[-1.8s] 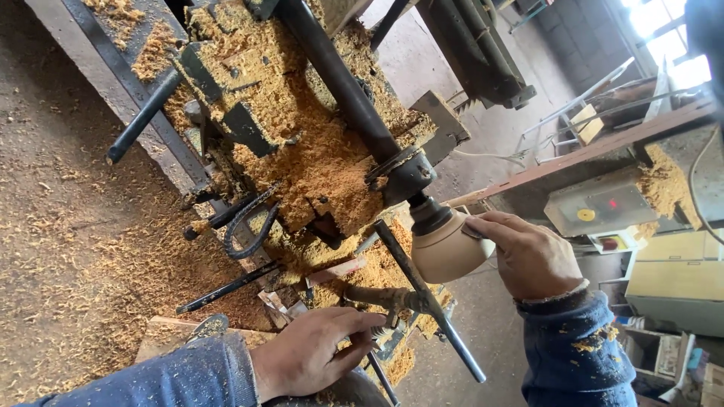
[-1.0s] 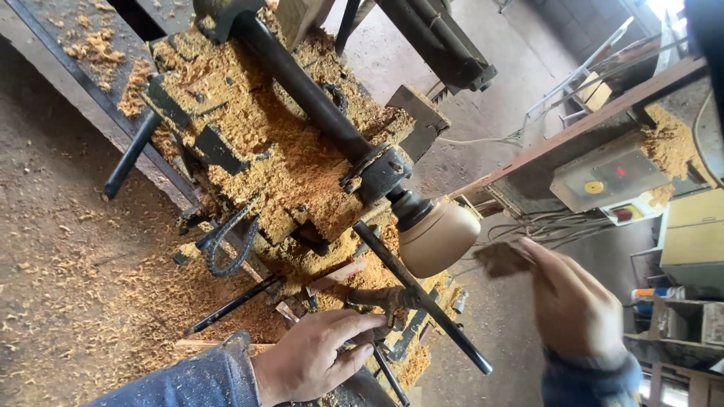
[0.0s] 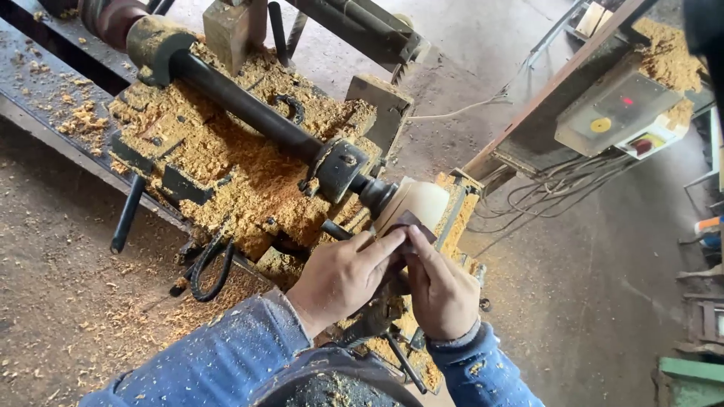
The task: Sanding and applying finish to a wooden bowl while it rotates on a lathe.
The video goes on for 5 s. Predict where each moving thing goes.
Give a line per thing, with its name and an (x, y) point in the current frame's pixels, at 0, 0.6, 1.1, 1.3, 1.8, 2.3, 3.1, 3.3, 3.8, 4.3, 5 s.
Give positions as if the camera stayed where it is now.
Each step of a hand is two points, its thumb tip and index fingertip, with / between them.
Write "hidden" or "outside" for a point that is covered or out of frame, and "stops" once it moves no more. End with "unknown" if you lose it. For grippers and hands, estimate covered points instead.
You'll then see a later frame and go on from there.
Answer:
dark brown sandpaper sheet: (407, 232) (405, 230) (400, 226) (403, 239) (386, 255) (372, 238) (373, 216) (374, 211) (387, 294) (371, 234) (392, 210)
left hand: (391, 257)/(402, 229) (391, 251)/(402, 224) (381, 251)/(395, 218) (397, 269)/(403, 232) (380, 258)/(383, 258) (392, 200)/(366, 208) (388, 204)/(364, 208) (383, 215)/(368, 225) (395, 303)/(393, 302) (377, 250)/(376, 233) (394, 221)/(392, 213)
right hand: (417, 255)/(415, 232) (413, 253)/(416, 227) (406, 250)/(409, 224) (408, 262)/(418, 232) (415, 288)/(436, 258) (414, 287)/(427, 261) (413, 288)/(425, 263) (413, 290)/(423, 267) (399, 329)/(392, 286) (411, 312)/(408, 287) (420, 310)/(419, 287)

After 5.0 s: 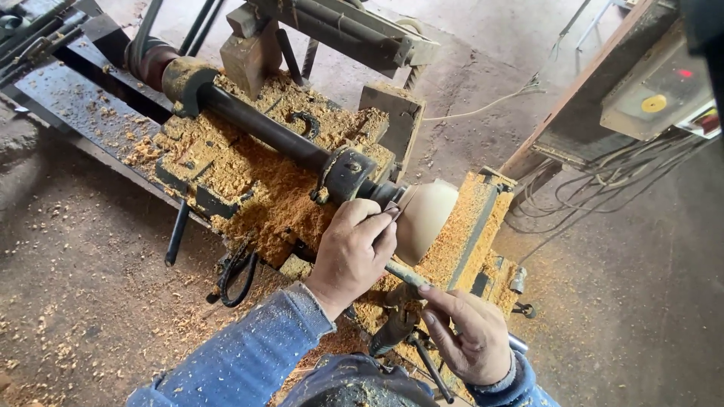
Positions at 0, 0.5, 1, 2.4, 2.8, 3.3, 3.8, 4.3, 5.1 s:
dark brown sandpaper sheet: (391, 213) (390, 213) (390, 211) (404, 220) (412, 217) (453, 272) (430, 282) (424, 283) (425, 285)
left hand: (394, 224)/(392, 216) (392, 223)/(392, 217) (391, 223)/(390, 216) (398, 233)/(405, 214) (407, 231)/(412, 211) (461, 296)/(459, 280) (425, 291)/(411, 298) (419, 282)/(408, 297) (420, 289)/(404, 308)
right hand: (426, 313)/(423, 289) (422, 312)/(418, 292) (420, 312)/(415, 292) (426, 309)/(423, 284) (427, 310)/(424, 285) (460, 275)/(446, 277) (437, 259)/(438, 263) (426, 252)/(428, 254) (425, 259)/(426, 265)

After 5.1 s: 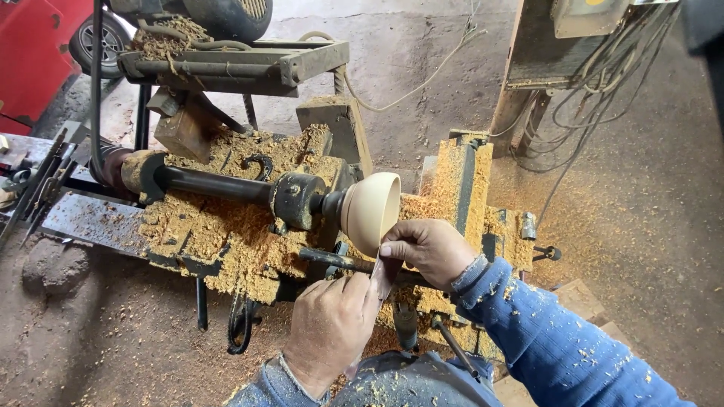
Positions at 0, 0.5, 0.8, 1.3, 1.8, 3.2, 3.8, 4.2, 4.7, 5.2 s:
dark brown sandpaper sheet: (384, 275) (385, 276) (383, 276) (381, 277) (377, 276) (349, 243) (350, 240) (346, 243) (352, 237) (349, 290)
left hand: (373, 281)/(361, 305) (368, 284)/(359, 309) (370, 285)/(360, 308) (371, 281)/(358, 304) (367, 279)/(357, 304) (340, 258)/(331, 226) (345, 260)/(341, 226) (340, 257)/(333, 222) (335, 259)/(325, 231) (289, 306)/(312, 256)
right hand: (382, 249)/(387, 254) (380, 252)/(385, 253) (379, 252)/(387, 256) (377, 249)/(385, 255) (373, 246)/(385, 253) (361, 238)/(384, 242) (361, 236)/(377, 253) (357, 236)/(376, 250) (371, 241)/(382, 247) (370, 252)/(360, 240)

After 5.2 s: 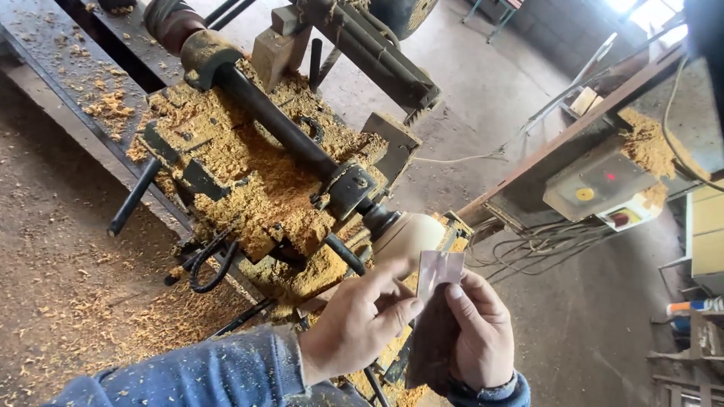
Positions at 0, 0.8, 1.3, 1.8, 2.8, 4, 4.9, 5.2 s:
dark brown sandpaper sheet: (436, 311) (435, 316) (430, 262) (435, 237) (430, 230) (406, 228) (438, 239) (444, 236)
left hand: (416, 300)/(426, 266) (427, 326)/(440, 323) (420, 329)/(428, 308) (376, 343)/(383, 345) (372, 352)/(381, 353) (350, 355)/(356, 362) (378, 358)/(384, 366) (380, 355)/(385, 361)
right hand: (451, 288)/(443, 272) (456, 330)/(474, 328) (443, 289)/(434, 266) (458, 255)/(433, 239) (460, 236)/(426, 227) (434, 236)/(398, 222) (467, 256)/(442, 238) (465, 254)/(444, 235)

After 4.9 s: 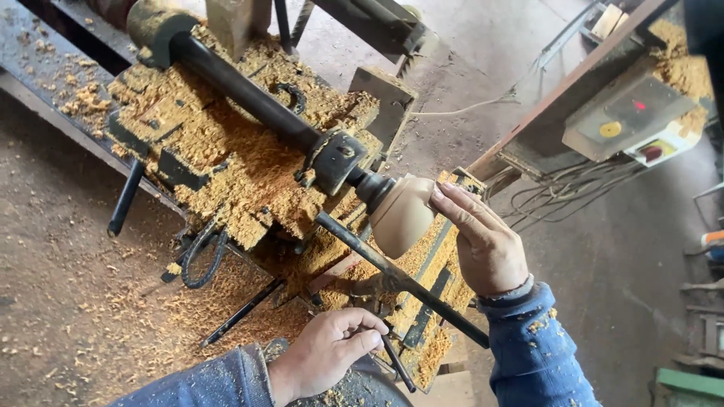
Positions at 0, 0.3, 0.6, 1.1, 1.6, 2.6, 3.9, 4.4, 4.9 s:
dark brown sandpaper sheet: (433, 199) (439, 195) (441, 189) (440, 185) (411, 179) (423, 193) (401, 183) stops
left hand: (379, 333)/(387, 339) (381, 330)/(388, 334) (386, 330)/(391, 336) (375, 329)/(383, 335) (350, 327)/(362, 332) (365, 331)/(374, 334) (322, 329)/(334, 335) (323, 332)/(334, 337) (320, 336)/(333, 333)
right hand: (468, 214)/(436, 198) (465, 212)/(439, 194) (468, 216)/(445, 191) (479, 194)/(440, 179) (450, 191)/(408, 180) (444, 206)/(425, 194) (428, 180)/(392, 177) (418, 189)/(387, 176) (409, 177)/(384, 180)

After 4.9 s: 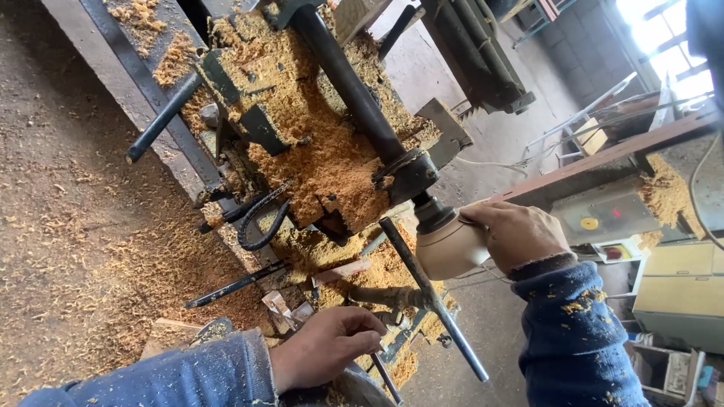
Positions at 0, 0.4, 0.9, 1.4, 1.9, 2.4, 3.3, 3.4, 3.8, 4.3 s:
dark brown sandpaper sheet: (469, 220) (466, 219) (468, 223) (470, 222) (505, 241) outside (331, 253) (341, 249) stops
pinkish folded sandpaper strip: (342, 271) (342, 271) (342, 271) (342, 271) (342, 271) (342, 271) (342, 271) (342, 271) (342, 271) (339, 338)
left hand: (382, 337)/(385, 337) (380, 337)/(385, 339) (376, 338)/(380, 343) (378, 333)/(383, 336) (371, 332)/(377, 337) (384, 393)/(387, 361) (342, 251)/(321, 262) (350, 252)/(328, 267) (360, 298)/(359, 274) (373, 357)/(372, 391)
right hand: (488, 220)/(457, 213) (480, 223)/(455, 212) (483, 224)/(457, 212) (478, 224)/(459, 216) (540, 250)/(499, 229) outside outside outside outside outside

